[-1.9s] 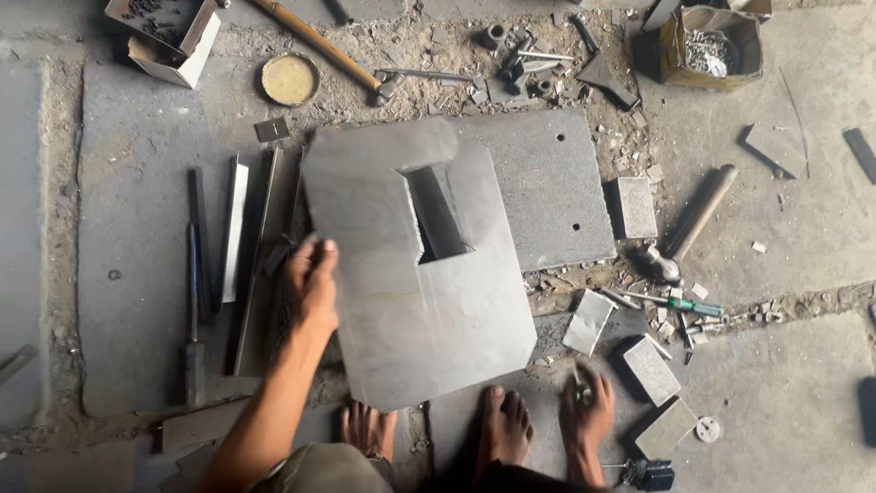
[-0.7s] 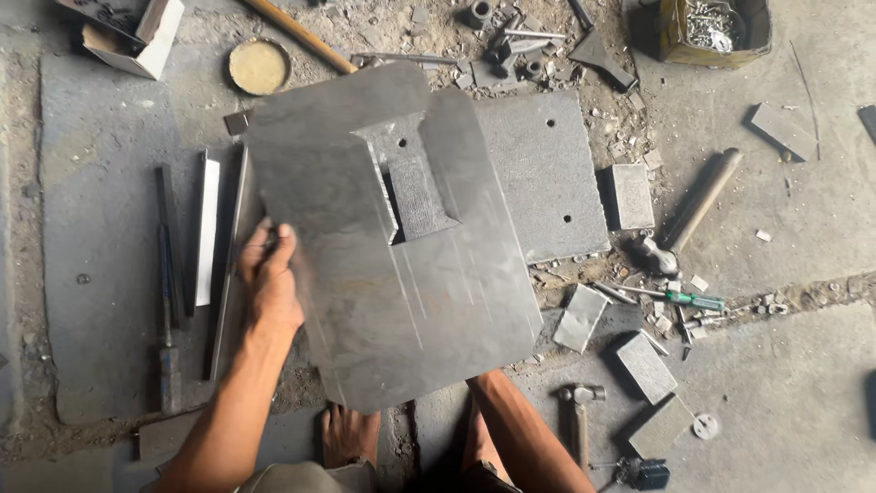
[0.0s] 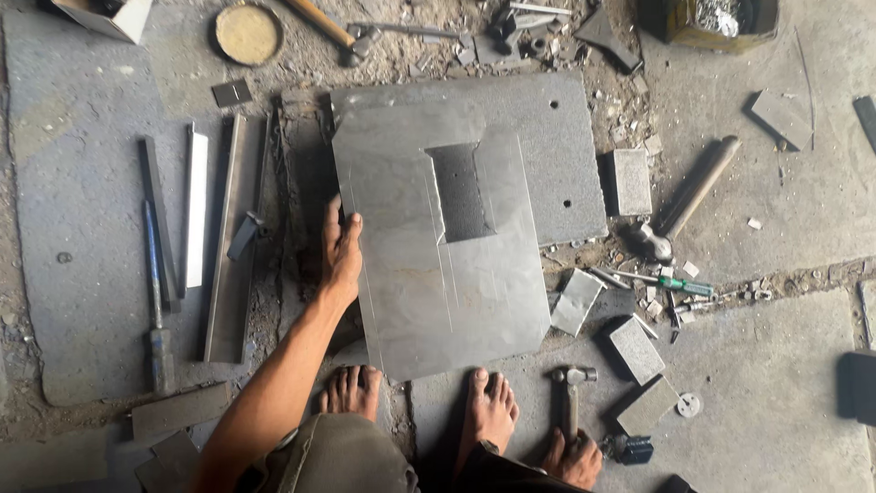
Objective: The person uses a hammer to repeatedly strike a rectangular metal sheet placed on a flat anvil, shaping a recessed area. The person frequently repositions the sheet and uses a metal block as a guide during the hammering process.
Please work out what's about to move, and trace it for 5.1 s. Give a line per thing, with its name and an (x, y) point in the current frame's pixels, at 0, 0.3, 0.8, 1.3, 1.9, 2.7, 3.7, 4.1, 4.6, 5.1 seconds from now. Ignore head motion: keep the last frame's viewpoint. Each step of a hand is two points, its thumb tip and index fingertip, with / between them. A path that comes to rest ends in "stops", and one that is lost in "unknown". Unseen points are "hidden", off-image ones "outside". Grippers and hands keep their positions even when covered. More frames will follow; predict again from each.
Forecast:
ball-peen hammer with slim dark handle: (571, 418) (601, 399) (505, 303) (507, 293) (514, 293) (493, 237) (475, 252) (482, 235) (508, 220) (514, 242)
left hand: (358, 217)/(346, 195) (362, 216)/(349, 191) (364, 215)/(356, 189) (364, 213)/(348, 188) (364, 226)/(349, 199) (364, 223)/(350, 197) (382, 202)/(361, 190) stops
right hand: (558, 427)/(578, 429) (587, 423)/(592, 411) (499, 334)/(518, 294) (505, 308)/(522, 268) (505, 308)/(524, 269) (489, 251)/(509, 207) (471, 262)/(483, 220) (473, 235)/(491, 190) (501, 227)/(524, 193) (491, 256)/(503, 232)

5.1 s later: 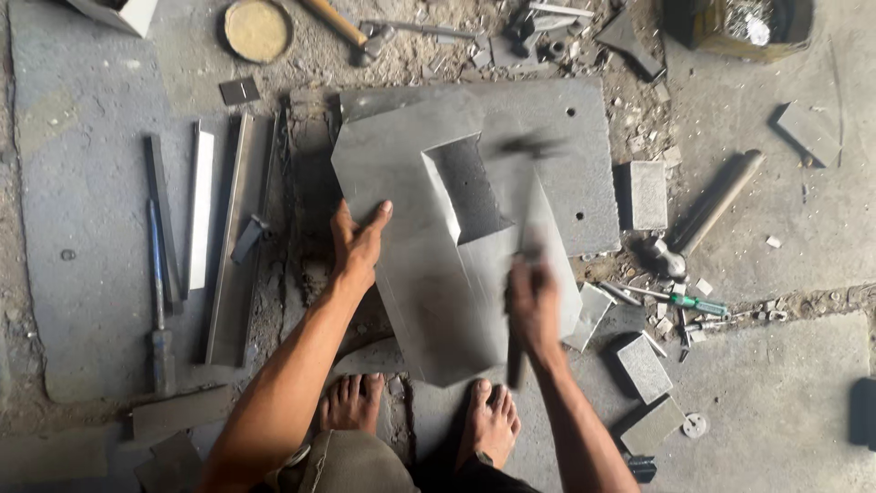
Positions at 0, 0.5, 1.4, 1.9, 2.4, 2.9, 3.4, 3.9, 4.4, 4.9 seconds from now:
metal sheet with rectangular cutout: (452, 246) (442, 244) (442, 245) (439, 249) (440, 249) (443, 251) (445, 254) (440, 247) stops
ball-peen hammer with slim dark handle: (526, 249) (552, 267) (562, 283) (538, 273) (488, 275) (488, 254) (486, 254) (492, 267) (506, 308) (498, 318)
left hand: (388, 203)/(369, 193) (380, 202)/(363, 190) (381, 206)/(364, 193) (378, 204)/(355, 191) (383, 204)/(359, 188) (383, 209)/(350, 198) (382, 216)/(362, 206) (374, 211)/(341, 200) (367, 205)/(339, 193) (371, 200)/(326, 195)
right hand: (500, 259)/(514, 235) (534, 280)/(558, 246) (540, 286)/(549, 275) (531, 273)/(543, 254) (493, 262)/(502, 233) (483, 240)/(503, 193) (476, 247)/(482, 203) (489, 262)/(495, 223) (501, 305)/(506, 269) (499, 320)/(509, 281)

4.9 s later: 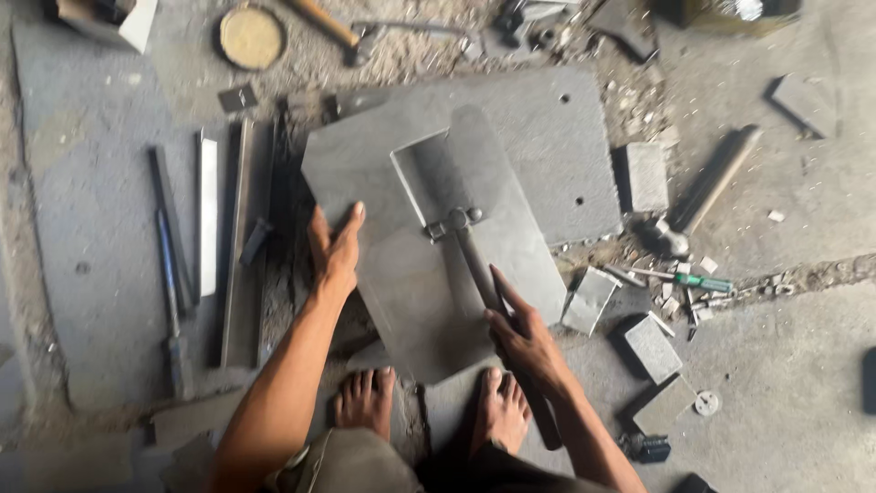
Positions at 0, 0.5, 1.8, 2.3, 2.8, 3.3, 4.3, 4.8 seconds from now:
metal sheet with rectangular cutout: (431, 244) (433, 247) (434, 257) (435, 250) (428, 253) (505, 185) (211, 73) (219, 34)
ball-peen hammer with slim dark handle: (497, 312) (502, 305) (494, 257) (476, 237) (595, 309) (597, 320) (600, 345) (600, 345)
left hand: (367, 203)/(324, 201) (367, 204)/(343, 189) (366, 221)/(341, 205) (364, 217)/(330, 205) (359, 215)/(343, 201) (394, 219)/(377, 217) (67, 182)/(91, 193) (8, 139)/(27, 144)
right hand: (497, 314)/(506, 275) (499, 302)/(508, 261) (472, 241)/(486, 199) (455, 239)/(460, 192) (584, 334)/(612, 305) (566, 319)/(578, 298) (393, 262)/(424, 229) (427, 265)/(465, 255)

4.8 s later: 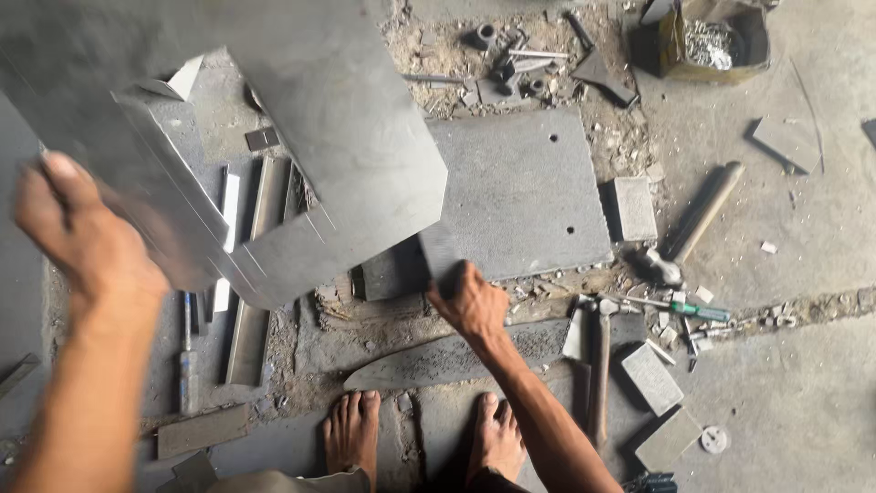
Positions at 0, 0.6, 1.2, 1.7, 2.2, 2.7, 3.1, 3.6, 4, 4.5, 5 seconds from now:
metal sheet with rectangular cutout: (246, 75) (495, 130) (519, 164) (520, 160) (516, 158) (515, 158) (517, 168) (512, 153) stops
ball-peen hammer with slim dark handle: (601, 367) (601, 367) hidden hidden hidden (600, 339) (616, 352) (537, 235) (557, 255) (551, 305) (612, 261)
left hand: (62, 164)/(75, 169) (392, 171)/(392, 174) (441, 183)/(437, 198) (442, 180)/(440, 195) (441, 180)/(440, 199) (445, 180)/(440, 195) (447, 186)/(441, 201) stops
right hand: (431, 285)/(468, 276) (574, 274)/(569, 271) (593, 281)/(596, 276) (596, 274)/(598, 267) (597, 272)/(598, 263) (577, 349)/(606, 345) (604, 353)/(606, 335) (526, 247)/(539, 211) (547, 283)/(570, 249) (533, 323)/(555, 286) (595, 289)/(632, 263)

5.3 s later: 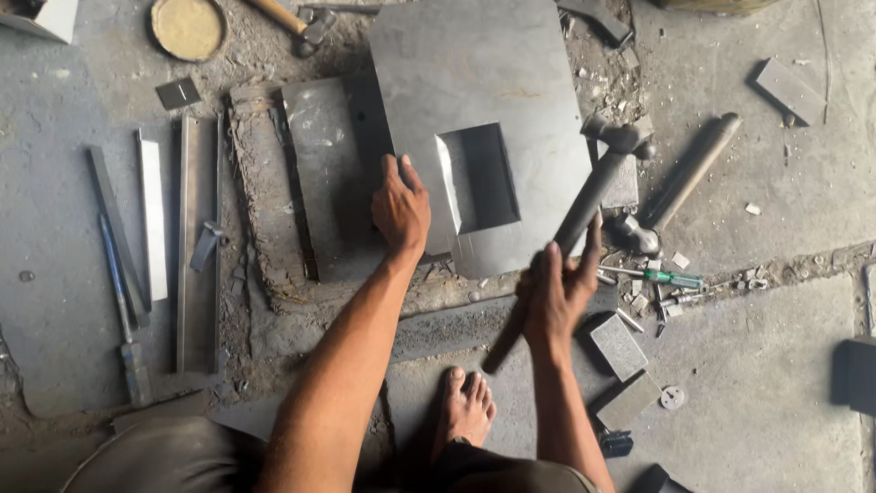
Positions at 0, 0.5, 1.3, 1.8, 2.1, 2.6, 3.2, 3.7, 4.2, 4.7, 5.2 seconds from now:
metal sheet with rectangular cutout: (482, 126) (477, 121) (473, 117) (462, 116) (469, 122) (462, 130) (471, 138) (475, 144) (468, 147) (456, 131) (452, 134)
ball-peen hammer with slim dark handle: (564, 240) (521, 227) (530, 269) (522, 306) (522, 306) (501, 322) (503, 309) (489, 299) (494, 267) (486, 252) (505, 338)
left hand: (403, 159)/(401, 172) (404, 161)/(402, 174) (402, 160)/(399, 172) (390, 163)/(388, 176) (396, 161)/(393, 175) (389, 170)/(387, 182) (394, 172)/(393, 184) (392, 181)/(390, 194) (384, 186)/(387, 198) (378, 179)/(379, 191) (373, 182)/(361, 184)
right hand: (553, 251)/(593, 220) (512, 224)/(534, 185) (522, 270)/(535, 230) (513, 309)/(525, 267) (518, 311)/(528, 271) (493, 316)/(502, 272) (498, 301)/(510, 262) (481, 288)/(497, 250) (494, 254)/(515, 215) (479, 247)/(495, 201) (500, 354)/(524, 316)

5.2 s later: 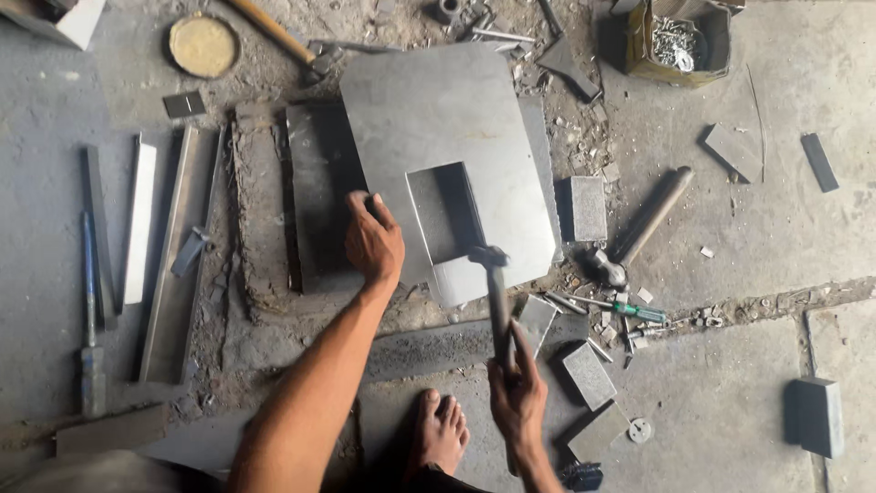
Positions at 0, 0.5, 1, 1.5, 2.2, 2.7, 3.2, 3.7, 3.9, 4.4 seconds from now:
metal sheet with rectangular cutout: (449, 164) (439, 177) (454, 41) (298, 99) (461, 204) stops
ball-peen hammer with slim dark handle: (502, 345) (527, 446) (531, 401) stops
long rectangular metal block: hidden hidden (402, 215) (487, 337) (444, 303) (374, 213) (377, 189) (371, 192) (376, 194) (382, 190)
left hand: (379, 202)/(366, 204) (400, 305)/(424, 256) outside (57, 56)/(152, 30) (436, 251)/(395, 221) (389, 189)/(337, 146) (391, 165)/(344, 128) (372, 160)/(332, 153) (375, 161)/(338, 158) (378, 157)/(336, 130)
right hand: (494, 370)/(516, 331) (510, 452)/(521, 432) (390, 270)/(442, 226) (508, 370)/(515, 346) (457, 336)/(464, 305) (427, 284)/(432, 259) (407, 326)/(404, 282) (403, 174)/(405, 181) (398, 181)/(399, 192) (495, 329)/(507, 312)

